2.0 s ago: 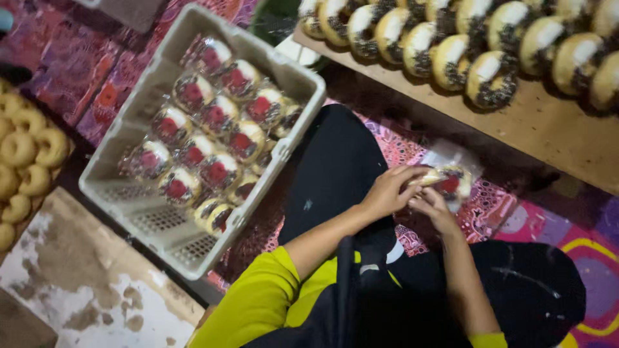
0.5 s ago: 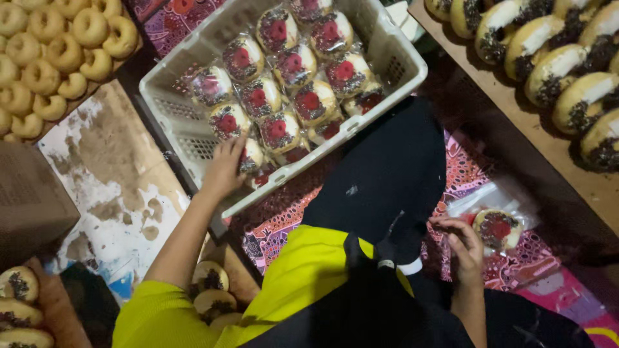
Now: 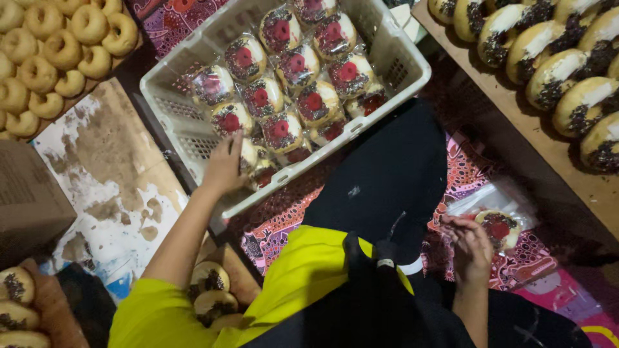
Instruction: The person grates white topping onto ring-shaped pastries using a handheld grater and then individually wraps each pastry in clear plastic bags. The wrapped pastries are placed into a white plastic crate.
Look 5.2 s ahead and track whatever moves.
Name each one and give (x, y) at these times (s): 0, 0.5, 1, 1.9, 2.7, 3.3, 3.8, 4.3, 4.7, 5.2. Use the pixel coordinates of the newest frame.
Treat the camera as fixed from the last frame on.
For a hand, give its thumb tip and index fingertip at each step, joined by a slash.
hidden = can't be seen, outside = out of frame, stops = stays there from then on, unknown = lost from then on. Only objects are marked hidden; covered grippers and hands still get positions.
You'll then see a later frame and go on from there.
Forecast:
wrapped sprinkle donut: (246, 157) (257, 162) (271, 169) stops
wrapped sprinkle donut: (496, 230) (496, 230) (509, 223) (311, 4) (334, 2) stops
donut with white topping and sprinkles: (605, 143) (605, 143) (605, 143) (605, 143) (605, 143) (605, 143) (605, 143) (605, 143) (605, 143) outside
clear plastic bag with red logo: hidden hidden hidden (470, 232) (491, 227) (500, 249) (498, 233) (476, 245) (478, 222) (439, 128)
left hand: (249, 172)/(239, 127) (296, 126)/(278, 94) (316, 111)/(292, 74) (307, 3)/outside (489, 218)/(496, 214) (486, 251)/(503, 236) (516, 208)/(531, 223) (500, 202)/(505, 204) (506, 212)/(521, 214) (436, 100)/(457, 105)
right hand: (470, 233)/(459, 222) (508, 240)/(492, 230) (502, 226)/(537, 229) (497, 218)/(495, 207) (484, 244)/(493, 244) (538, 253)/(548, 247) (499, 236)/(519, 227) (512, 235)/(509, 226) (547, 245)/(518, 216) outside

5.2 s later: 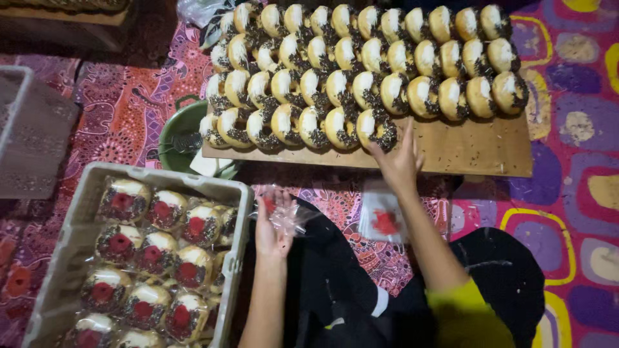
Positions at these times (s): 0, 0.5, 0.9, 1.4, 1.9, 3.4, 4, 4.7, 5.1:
donut with white topping and sprinkles: (376, 130) (412, 140) (402, 188) (401, 203) (402, 239) (312, 232) (395, 214) (448, 214) (448, 214)
clear plastic bag with red logo: (280, 211) (292, 208) (330, 189) (386, 195) (401, 239) (311, 232) (395, 213) (449, 215) (449, 215)
clear plastic bag with red logo: hidden hidden hidden hidden hidden hidden hidden (387, 219) (303, 200)
left hand: (261, 197)/(277, 189) (274, 195)/(289, 186) (308, 174)/(323, 165) (383, 195)/(386, 190) (395, 230)/(399, 220) (293, 247)/(293, 244) (350, 251)/(338, 225) (371, 209)/(351, 182) (288, 190)/(304, 183)
right hand: (373, 149)/(409, 126) (409, 167)/(462, 137) (396, 208)/(470, 156) (405, 231)/(472, 181) (432, 232)/(423, 223) (338, 226)/(334, 226) (407, 224)/(414, 211) (376, 211)/(379, 210) (348, 160)/(384, 130)

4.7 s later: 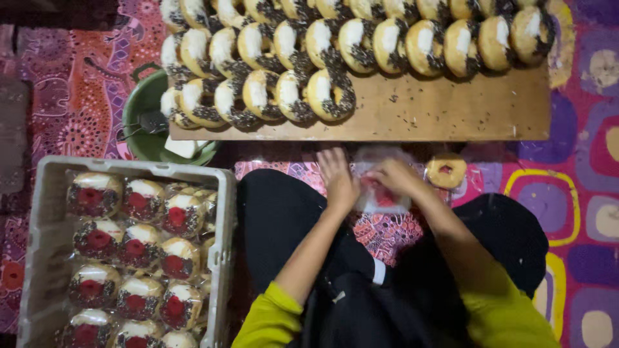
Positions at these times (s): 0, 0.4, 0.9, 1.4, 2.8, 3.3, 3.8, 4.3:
donut with white topping and sprinkles: (331, 95) (331, 95) (331, 95) (386, 205) (389, 322) (368, 326) (339, 285) (316, 251)
clear plastic bag with red logo: (379, 189) (286, 176) (315, 175) (333, 182) (395, 301) (375, 309) (342, 276) (315, 250)
left hand: (362, 179)/(340, 151) (270, 167)/(288, 156) (290, 169)/(311, 166) (307, 173)/(328, 162) (382, 269)/(389, 264) (368, 274)/(370, 273) (377, 310)/(390, 305) (297, 240)/(299, 231)
right hand: (367, 183)/(371, 180) (333, 132)/(374, 94) (380, 138)/(437, 97) (384, 222)/(454, 167) (431, 262)/(433, 245) (426, 252)/(428, 233) (445, 258)/(434, 221) (343, 220)/(330, 219)

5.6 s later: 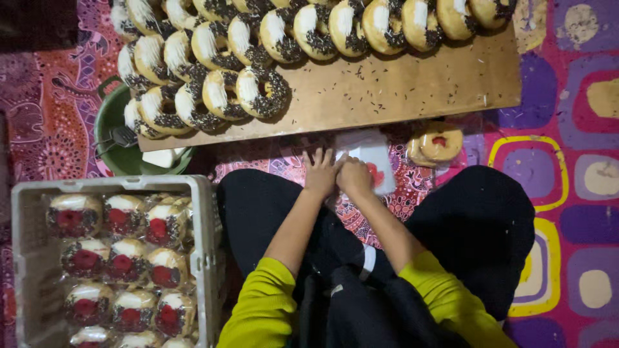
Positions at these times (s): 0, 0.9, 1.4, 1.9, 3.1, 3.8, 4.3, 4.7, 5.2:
donut with white topping and sprinkles: (440, 141) (440, 141) (440, 141) (440, 141) (440, 141) (440, 141) (440, 141) (440, 141) (422, 144)
donut with white topping and sprinkles: (261, 92) (285, 100) (305, 114) (328, 177) hidden (264, 237) (267, 276) (112, 232) (95, 227)
clear plastic bag with red logo: (443, 141) (443, 141) (443, 141) (443, 141) (443, 141) (443, 141) (443, 141) (443, 141) (423, 143)
clear plastic bag with red logo: (366, 168) (244, 186) (264, 168) (309, 172) hidden (269, 232) (277, 267) (124, 222) hidden
left hand: (337, 177)/(347, 150) (223, 183)/(239, 169) (231, 170)/(249, 156) (300, 170)/(298, 157) (366, 304)/(372, 302) (254, 256)/(253, 255) (252, 276)/(238, 254) (106, 226)/(90, 220) (152, 219)/(104, 212)
right hand: (340, 166)/(345, 165) (280, 124)/(309, 62) (290, 144)/(341, 88) (331, 208)/(377, 133) (424, 232)/(406, 205) (301, 226)/(300, 223) (283, 281)/(267, 258) (314, 251)/(310, 220) (421, 151)/(441, 135)

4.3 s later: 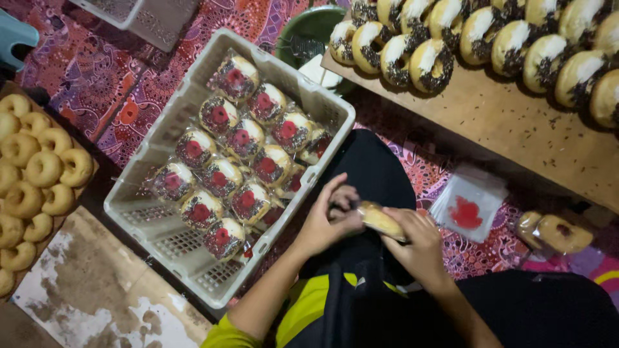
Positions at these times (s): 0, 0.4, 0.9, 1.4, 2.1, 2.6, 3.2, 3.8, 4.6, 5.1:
donut with white topping and sprinkles: (532, 229) (532, 229) (532, 229) (534, 217) (307, 109) (295, 88) (213, 105) (219, 115) stops
donut with white topping and sprinkles: (564, 233) (564, 233) (559, 215) (558, 217) (315, 128) (310, 124) (304, 120) stops
donut with white topping and sprinkles: (381, 221) (274, 102) (276, 91) stops
clear plastic bag with red logo: (564, 236) (564, 236) (558, 215) (557, 217) hidden hidden hidden hidden hidden hidden
clear plastic bag with red logo: (381, 221) (274, 102) hidden hidden hidden hidden hidden hidden hidden hidden
left hand: (354, 214)/(351, 188) (264, 95)/(253, 83) (289, 115)/(263, 84) (398, 196)/(400, 179) (305, 128)/(300, 124) (296, 98)/(268, 81) (239, 99)/(223, 82) (310, 125)/(297, 85) (282, 147)/(261, 115) (262, 180)/(225, 155)
right hand: (377, 236)/(381, 207) (425, 232)/(437, 204) (555, 221)/(587, 220) (532, 211)/(542, 202) (449, 283)/(469, 245) (450, 264)/(458, 246) (438, 261)/(443, 243) (439, 254)/(442, 237) (467, 287)/(470, 266) (512, 291)/(514, 271)

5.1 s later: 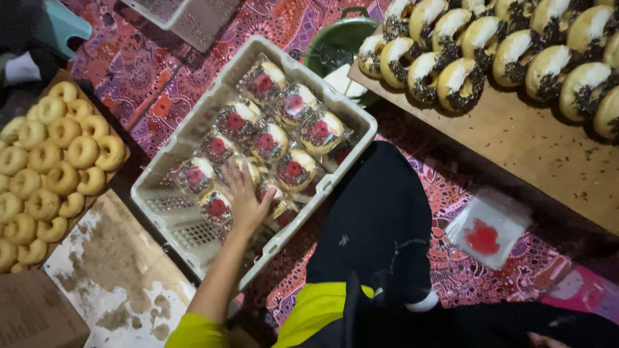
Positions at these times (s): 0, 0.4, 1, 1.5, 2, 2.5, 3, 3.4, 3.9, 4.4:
donut with white topping and sprinkles: (460, 85) (460, 85) (460, 85) (460, 85) (460, 85) (460, 85) (526, 177) (506, 211) (501, 263) (446, 324)
clear plastic bag with red logo: hidden hidden hidden (479, 231) (408, 171) (389, 164) (424, 155) (481, 188) (497, 245) (448, 316)
left hand: (276, 184)/(244, 156) (249, 190)/(218, 174) (374, 197)/(359, 165) (453, 232)/(475, 193) (403, 142)/(422, 143) (365, 144)/(388, 141) (402, 136)/(429, 132) (478, 175)/(486, 172) (477, 225)/(488, 218) (457, 313)/(468, 310)
right hand: (521, 330)/(526, 308) (534, 314)/(541, 296) (543, 292)/(558, 281) (473, 215)/(483, 206) (439, 204)/(448, 178) (496, 145)/(572, 94) (489, 197)/outside (499, 232)/outside (539, 242)/(537, 228) (518, 308)/(547, 270)

